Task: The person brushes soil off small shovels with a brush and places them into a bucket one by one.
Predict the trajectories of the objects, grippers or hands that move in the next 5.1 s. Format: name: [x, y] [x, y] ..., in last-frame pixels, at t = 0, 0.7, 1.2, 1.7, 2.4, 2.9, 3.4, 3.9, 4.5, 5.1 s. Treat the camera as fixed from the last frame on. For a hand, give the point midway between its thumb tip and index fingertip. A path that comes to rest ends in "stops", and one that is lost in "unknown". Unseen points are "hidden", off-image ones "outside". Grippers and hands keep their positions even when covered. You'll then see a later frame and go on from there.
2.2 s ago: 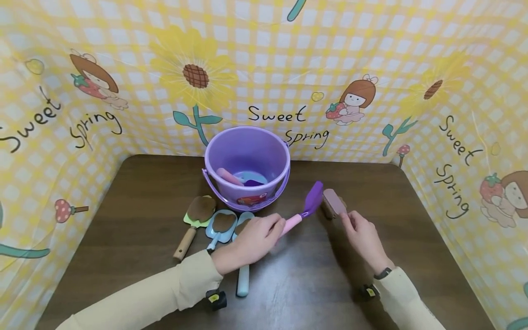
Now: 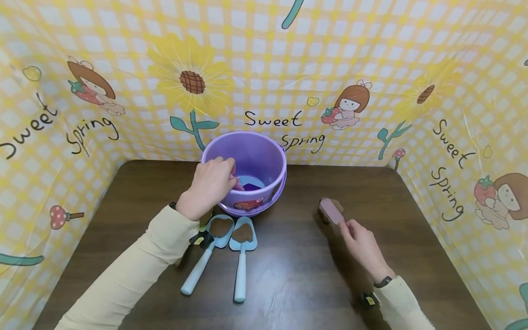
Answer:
pink brush: [334, 214] [331, 215] [328, 215] [323, 218] [321, 221] [316, 220] [295, 227] [301, 222] [298, 222] [304, 222]
light blue pointed shovel: [243, 253] [243, 253] [243, 253] [246, 249] [259, 251] [271, 237] [282, 230] [284, 227] [280, 231] [278, 229]
left hand: [224, 177] [233, 182] [245, 249] [243, 270] [244, 264] [248, 243] [260, 235] [264, 235] stops
right hand: [331, 227] [328, 226] [325, 226] [320, 230] [318, 232] [312, 233] [297, 240] [300, 237] stops

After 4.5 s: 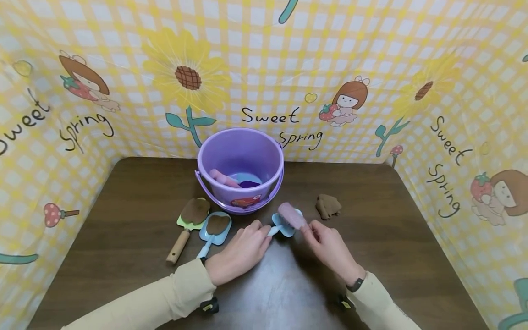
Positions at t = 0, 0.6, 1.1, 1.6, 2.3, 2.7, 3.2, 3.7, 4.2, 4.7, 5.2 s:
pink brush: [295, 219] [302, 219] [307, 212] [303, 217] [322, 212] [297, 225] [314, 215] [325, 214] [319, 214] [298, 221] [297, 222]
right hand: [297, 233] [300, 234] [303, 228] [302, 231] [317, 225] [300, 237] [312, 229] [321, 226] [318, 227] [300, 234] [300, 233]

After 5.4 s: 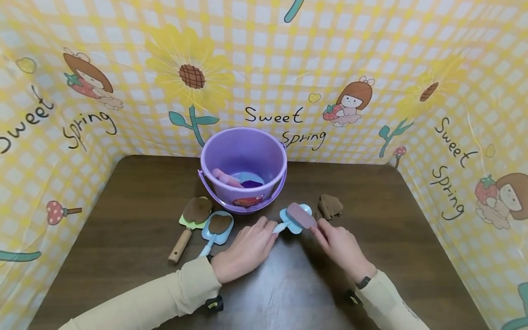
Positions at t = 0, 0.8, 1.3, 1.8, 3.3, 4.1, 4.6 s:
pink brush: [304, 218] [316, 213] [318, 208] [302, 214] [317, 207] [326, 209] [332, 211]
light blue pointed shovel: [283, 225] [284, 226] [285, 224] [284, 222] [288, 222] [288, 210] [246, 168]
left hand: [267, 230] [267, 231] [264, 227] [263, 227] [268, 231] [263, 217] [225, 174]
right hand: [305, 233] [315, 227] [316, 224] [302, 230] [314, 224] [323, 224] [329, 225]

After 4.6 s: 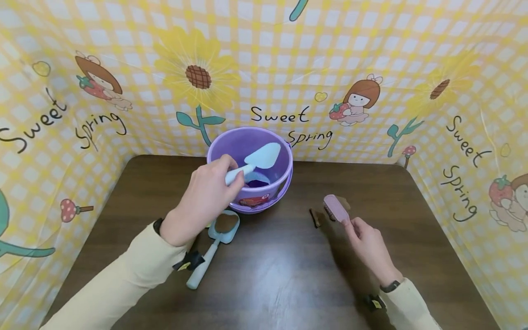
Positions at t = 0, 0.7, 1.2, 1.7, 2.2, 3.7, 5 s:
pink brush: [338, 211] [337, 215] [337, 216] [336, 216] [331, 216] [324, 218] [286, 229]
light blue pointed shovel: [248, 167] [261, 178] [263, 179] [250, 182] stops
light blue square shovel: [215, 244] [215, 244] [215, 244] [215, 244] [215, 244] [217, 245] [267, 235]
left hand: [231, 173] [248, 173] [249, 176] [249, 174] [234, 198] [202, 246] [249, 242]
right hand: [336, 225] [335, 229] [335, 230] [334, 230] [330, 229] [323, 231] [290, 242]

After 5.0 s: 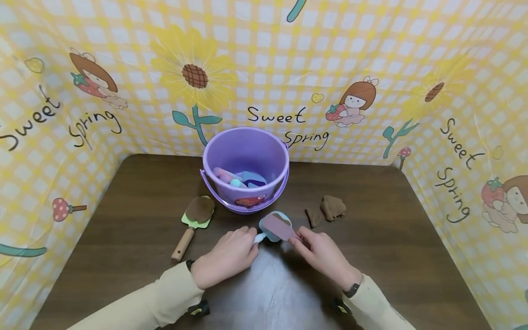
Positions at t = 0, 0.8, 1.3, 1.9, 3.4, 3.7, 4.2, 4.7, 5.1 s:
pink brush: [282, 229] [289, 221] [282, 227] [289, 220] [285, 225] [295, 216] [302, 212] [296, 218] [298, 213]
light blue square shovel: [262, 236] [266, 229] [266, 230] [268, 228] stops
left hand: [245, 242] [249, 237] [249, 238] [251, 236] [253, 235] stops
right hand: [286, 242] [288, 236] [286, 240] [290, 236] [290, 236] [295, 232] [299, 229] stops

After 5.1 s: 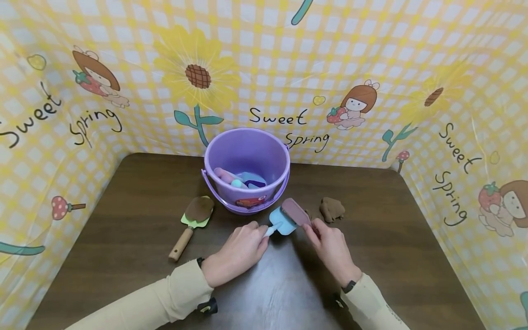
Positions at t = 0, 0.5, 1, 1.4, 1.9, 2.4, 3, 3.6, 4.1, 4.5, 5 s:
pink brush: [298, 214] [303, 214] [307, 213] [292, 227] [308, 218] [305, 220] [303, 217] [303, 216] [303, 216] [291, 223] [291, 224]

